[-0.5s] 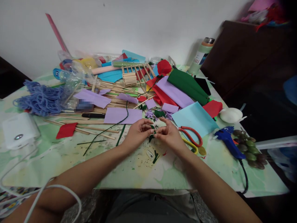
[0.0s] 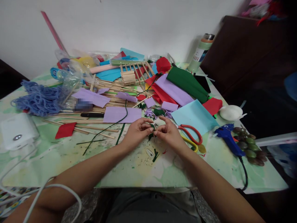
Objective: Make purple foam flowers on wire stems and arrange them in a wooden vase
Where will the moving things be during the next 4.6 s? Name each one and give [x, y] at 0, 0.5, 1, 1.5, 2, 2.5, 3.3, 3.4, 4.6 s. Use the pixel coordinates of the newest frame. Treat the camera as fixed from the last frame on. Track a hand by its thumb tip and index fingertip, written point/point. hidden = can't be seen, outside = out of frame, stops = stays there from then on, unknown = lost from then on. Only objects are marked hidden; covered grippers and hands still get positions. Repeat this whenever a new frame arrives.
blue hot glue gun: [229, 139] [229, 139] [229, 139] [229, 139] [229, 139] [229, 139] [229, 139] [229, 139] [225, 134]
small green leaf: [153, 127] [152, 125] [154, 127] [154, 127] [155, 126] [154, 127] [160, 136] [161, 135] [159, 133]
short thin wire: hidden hidden hidden [151, 126] [151, 125] [151, 126] [148, 118] [149, 118] hidden
left hand: [155, 129]/[153, 122] [154, 128]/[151, 121] [152, 125]/[148, 120] [152, 125]/[149, 122] [152, 125]/[149, 123] [151, 124]/[148, 120] [149, 122]/[147, 119] [149, 122]/[147, 119] [142, 108]/[142, 107]
right hand: [154, 132]/[157, 117] [155, 129]/[158, 117] [154, 131]/[154, 133] [156, 130]/[156, 132] [156, 129]/[156, 132] [156, 130]/[156, 133] [162, 137]/[164, 138] [161, 136]/[164, 137] [227, 142]/[227, 138]

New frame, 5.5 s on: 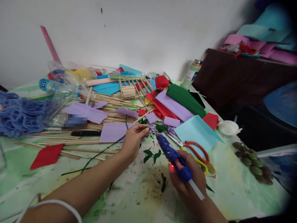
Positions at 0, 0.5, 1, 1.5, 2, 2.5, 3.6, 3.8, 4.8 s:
blue hot glue gun: [174, 158] [164, 152] [165, 151] [165, 150] [165, 149] [168, 152] [216, 172] [230, 178] [230, 178]
small green leaf: [166, 153] [166, 153] [166, 153] [166, 153] [166, 153] [166, 153] [166, 153] [166, 153] [157, 134]
right hand: [174, 164]/[173, 157] [164, 160]/[165, 157] [165, 160]/[166, 156] [165, 159]/[166, 156] [165, 159]/[165, 155] [168, 160]/[168, 155] [202, 162]/[200, 155] [170, 154]/[169, 156] [160, 136]/[157, 133]

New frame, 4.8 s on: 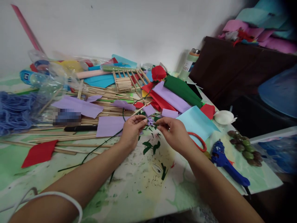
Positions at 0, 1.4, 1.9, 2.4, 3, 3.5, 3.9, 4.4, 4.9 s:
short thin wire: [148, 120] [151, 123] [151, 123] stops
left hand: [149, 121]/[145, 117] [152, 123]/[148, 119] [152, 124]/[148, 119] [153, 124]/[150, 121] stops

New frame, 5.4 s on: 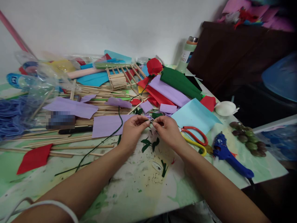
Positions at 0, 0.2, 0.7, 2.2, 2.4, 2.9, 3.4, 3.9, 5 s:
small green leaf: [151, 122] [151, 122] [154, 118] [153, 122] [153, 122] [153, 122] [153, 122] [154, 122] [109, 121]
short thin wire: [149, 121] [150, 121] [148, 118] hidden hidden hidden hidden hidden [103, 118]
left hand: [151, 122]/[148, 120] [151, 122]/[148, 120] [149, 119]/[145, 116] [154, 124]/[149, 119] [153, 124]/[149, 118] [153, 124]/[149, 118] [154, 124]/[149, 119] [153, 124]/[150, 119] [104, 116]/[100, 107]
right hand: [154, 124]/[152, 126] [154, 123]/[152, 126] [159, 116]/[160, 123] [156, 123]/[154, 126] [158, 124]/[154, 125] [157, 125]/[155, 126] [157, 124]/[154, 126] [157, 123]/[155, 126] [149, 121]/[148, 123]

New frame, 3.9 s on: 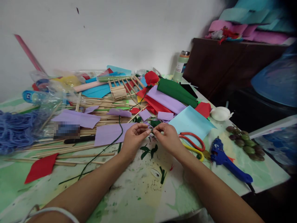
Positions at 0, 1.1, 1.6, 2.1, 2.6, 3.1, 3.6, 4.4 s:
purple flower on long green wire stem: [111, 144] [111, 144] [110, 144] [103, 146] [107, 147] [111, 144] [110, 146] [113, 142]
small green leaf: [151, 129] [110, 130] [18, 145] [1, 162] [117, 141] [120, 140] stops
short thin wire: hidden [105, 128] outside hidden hidden hidden hidden hidden
left hand: [151, 131]/[147, 127] [106, 126]/[102, 118] outside/[5, 109] outside [113, 137]/[109, 125] [117, 137]/[111, 126] [119, 139]/[113, 128] [120, 139]/[115, 127]
right hand: [154, 130]/[152, 133] [147, 128]/[146, 130] [119, 127]/[124, 127] [116, 126]/[119, 129] [109, 131]/[119, 133] [112, 130]/[120, 134] [110, 131]/[119, 135] [111, 132]/[121, 135]

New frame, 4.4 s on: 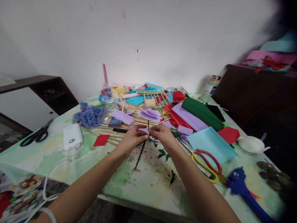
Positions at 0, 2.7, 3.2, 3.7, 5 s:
purple flower on long green wire stem: [147, 135] [150, 134] [169, 141] [168, 143] [171, 146]
small green leaf: [149, 138] hidden [166, 128] [165, 128] [169, 137]
left hand: [151, 135]/[147, 127] [155, 126]/[152, 129] [173, 134]/[170, 138] [168, 134]/[165, 132] [162, 135]/[163, 132]
right hand: [146, 129]/[150, 134] [248, 157]/[246, 151] [172, 129]/[170, 131] [172, 132]/[172, 133] [172, 140]/[172, 143]

